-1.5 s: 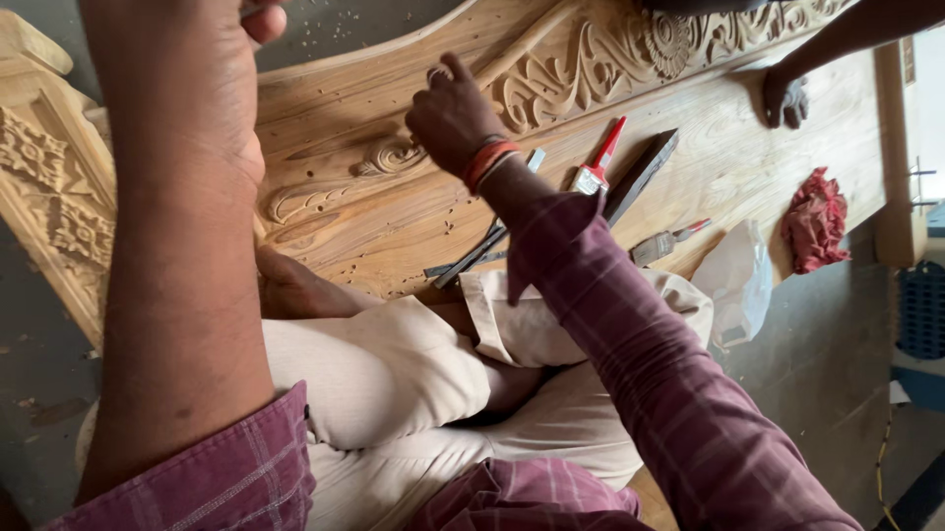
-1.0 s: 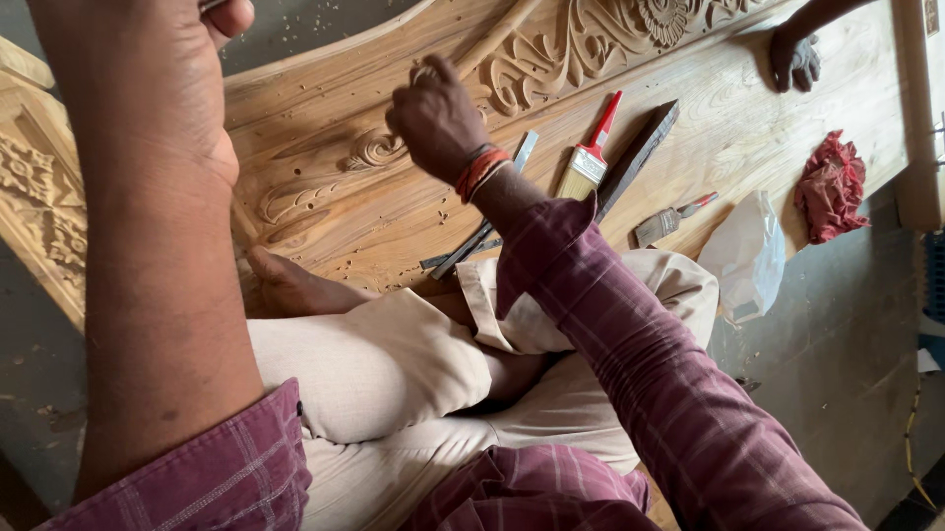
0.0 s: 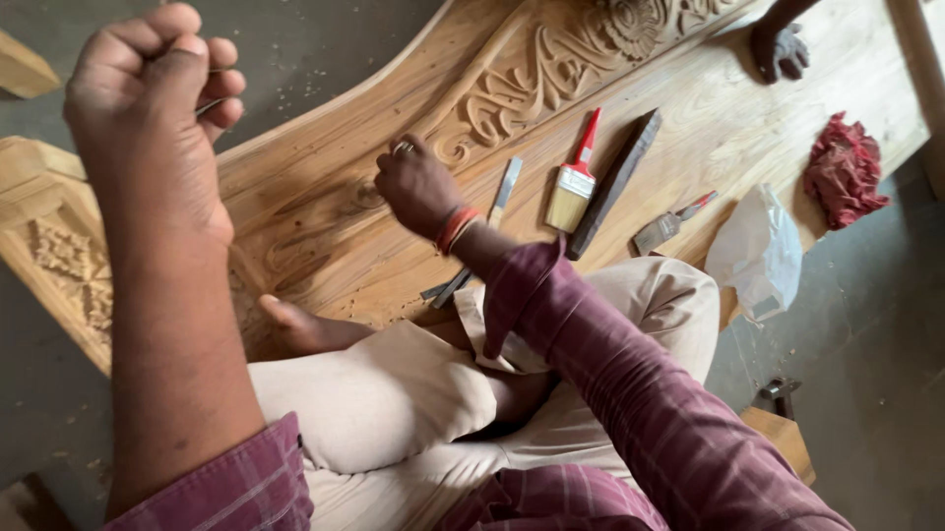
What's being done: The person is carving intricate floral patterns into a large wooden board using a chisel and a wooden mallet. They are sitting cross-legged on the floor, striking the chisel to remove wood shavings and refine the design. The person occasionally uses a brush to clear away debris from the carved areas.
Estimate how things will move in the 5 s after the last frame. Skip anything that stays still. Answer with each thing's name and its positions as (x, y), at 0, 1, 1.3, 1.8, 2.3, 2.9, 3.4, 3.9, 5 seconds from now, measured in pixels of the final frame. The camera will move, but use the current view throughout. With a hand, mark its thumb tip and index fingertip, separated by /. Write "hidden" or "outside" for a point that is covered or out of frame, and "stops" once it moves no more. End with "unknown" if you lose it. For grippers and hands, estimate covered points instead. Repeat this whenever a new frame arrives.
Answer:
thin metal carving chisel: (210, 105) (218, 109) hidden hidden hidden (204, 86) (204, 108) (227, 97) (207, 87)
left hand: (192, 37)/(196, 31) (209, 23)/(221, 42) (220, 23)/(230, 50) unknown
right hand: (385, 182)/(387, 181) (361, 172)/(361, 173) (344, 183)/(344, 186) (339, 198)/(342, 195) (309, 215)/(306, 215) (272, 228)/(273, 223) (417, 143)/(407, 139) (432, 140)/(423, 146) (427, 149)/(418, 154)

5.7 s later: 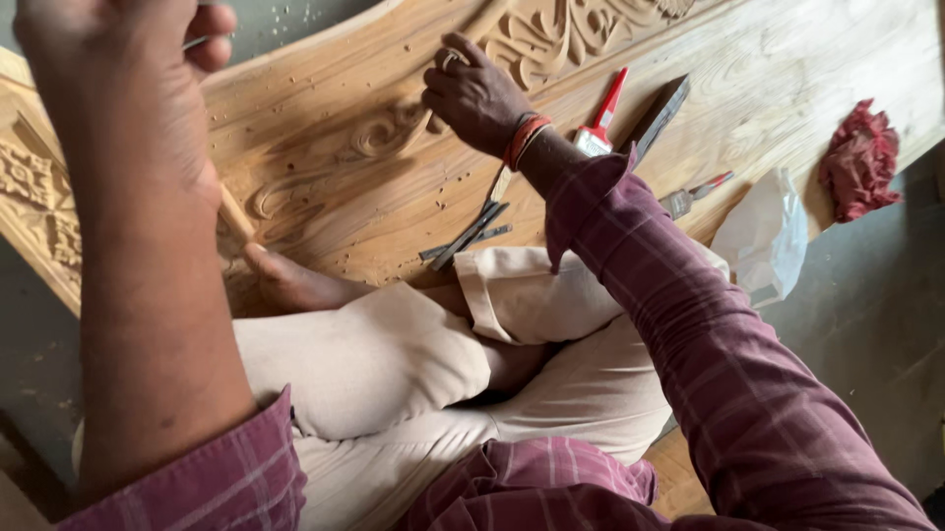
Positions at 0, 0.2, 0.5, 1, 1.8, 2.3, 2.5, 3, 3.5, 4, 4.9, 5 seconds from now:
dark wooden stick mallet: (650, 128) (650, 128) (650, 128) (650, 128) (650, 128) (650, 128) (650, 128) (650, 128) (650, 128) (650, 128) (625, 130) (640, 129)
thin metal carving chisel: (195, 41) (188, 34) (177, 22) (192, 41) hidden hidden hidden hidden hidden hidden hidden hidden
small folded piece of sandpaper: hidden hidden hidden hidden hidden hidden hidden (594, 142) (572, 181) (534, 198) (527, 193) (527, 193)
left hand: outside outside outside outside outside (358, 135)/(354, 124) (447, 205)/(437, 198) (441, 205)/(444, 202) (499, 177)/(493, 158) (456, 196)/(438, 190) (451, 221)/(447, 224) (462, 216)/(458, 215)
right hand: (431, 97)/(429, 97) (431, 95)/(425, 100) (437, 97)/(426, 100) (452, 66)/(439, 69) (417, 156)/(418, 161) (526, 181)/(534, 177) (515, 169)/(525, 170) (546, 125)/(533, 122) (505, 164)/(501, 149) (668, 94)/(659, 88) (612, 123)/(606, 132) (635, 118)/(622, 122)

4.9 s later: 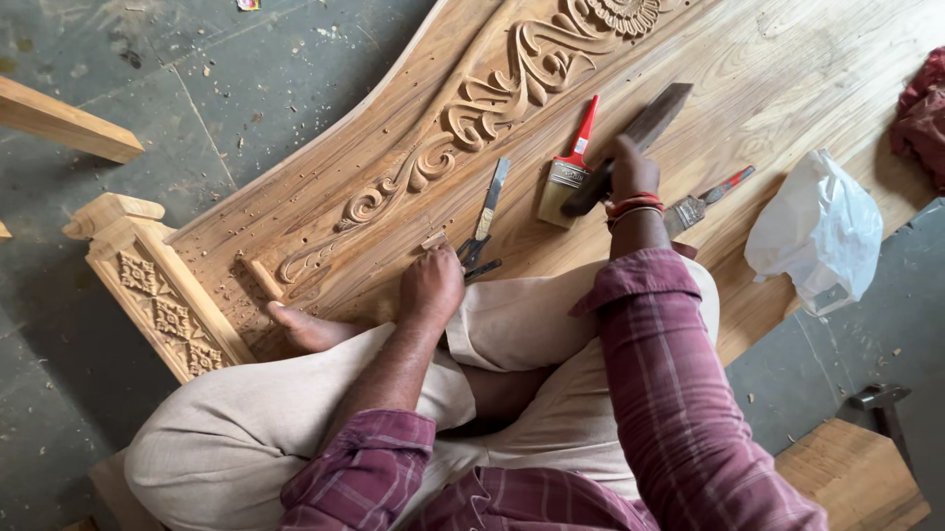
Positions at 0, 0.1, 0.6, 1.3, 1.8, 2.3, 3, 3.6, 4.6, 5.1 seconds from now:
dark wooden stick mallet: (628, 150) (635, 147) (576, 103) (553, 127) (494, 130) (506, 138) (491, 136) (500, 110) (412, 104) (376, 114)
thin metal carving chisel: hidden hidden (394, 144) (420, 161) (426, 156) (426, 152) (420, 145) (414, 144) (390, 145) (383, 147)
left hand: (449, 263)/(449, 266) (456, 257)/(453, 257) (400, 152)/(398, 142) (411, 166)/(417, 159) (404, 164)/(417, 158) (406, 166)/(405, 163) (416, 162)/(409, 152) (411, 155)/(410, 151) (391, 144)/(388, 142) (386, 150)/(387, 159)
right hand: (610, 147)/(613, 156) (626, 138)/(620, 144) (550, 139)/(566, 106) (533, 151)/(550, 102) (495, 183)/(520, 126) (493, 185)/(516, 136) (498, 173)/(508, 123) (489, 136)/(499, 103) (480, 112)/(489, 115) (434, 112)/(444, 111)

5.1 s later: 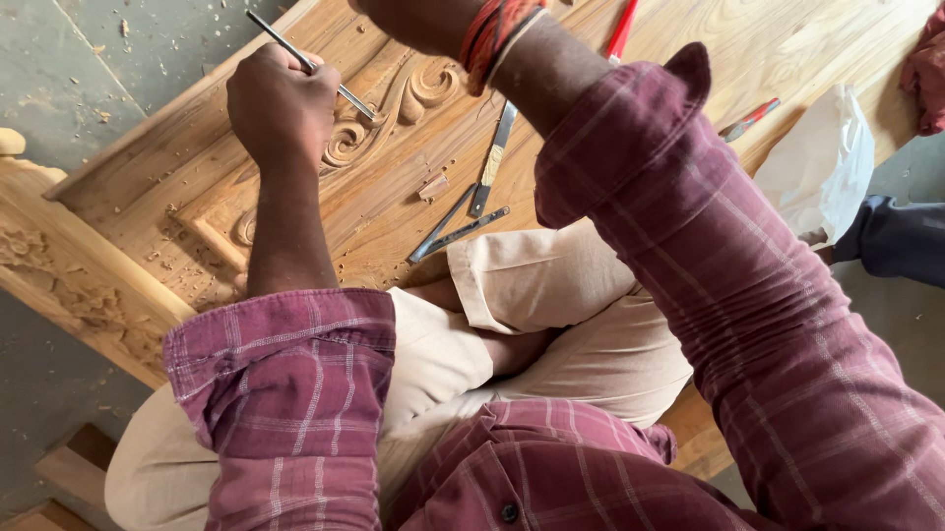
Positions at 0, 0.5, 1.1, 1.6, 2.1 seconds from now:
dark wooden stick mallet: (293, 13) (242, 23) (245, 49) (239, 75) (230, 109)
thin metal carving chisel: (312, 66) (297, 79) (314, 94) (311, 108) (301, 122)
left hand: (317, 72)/(320, 84) (308, 77)/(306, 89) (312, 84)/(311, 95) (312, 94)/(327, 110) (315, 95)/(338, 117)
right hand: (375, 14)/(388, 14) (348, 29)/(355, 36) (316, 52)/(322, 51) unknown

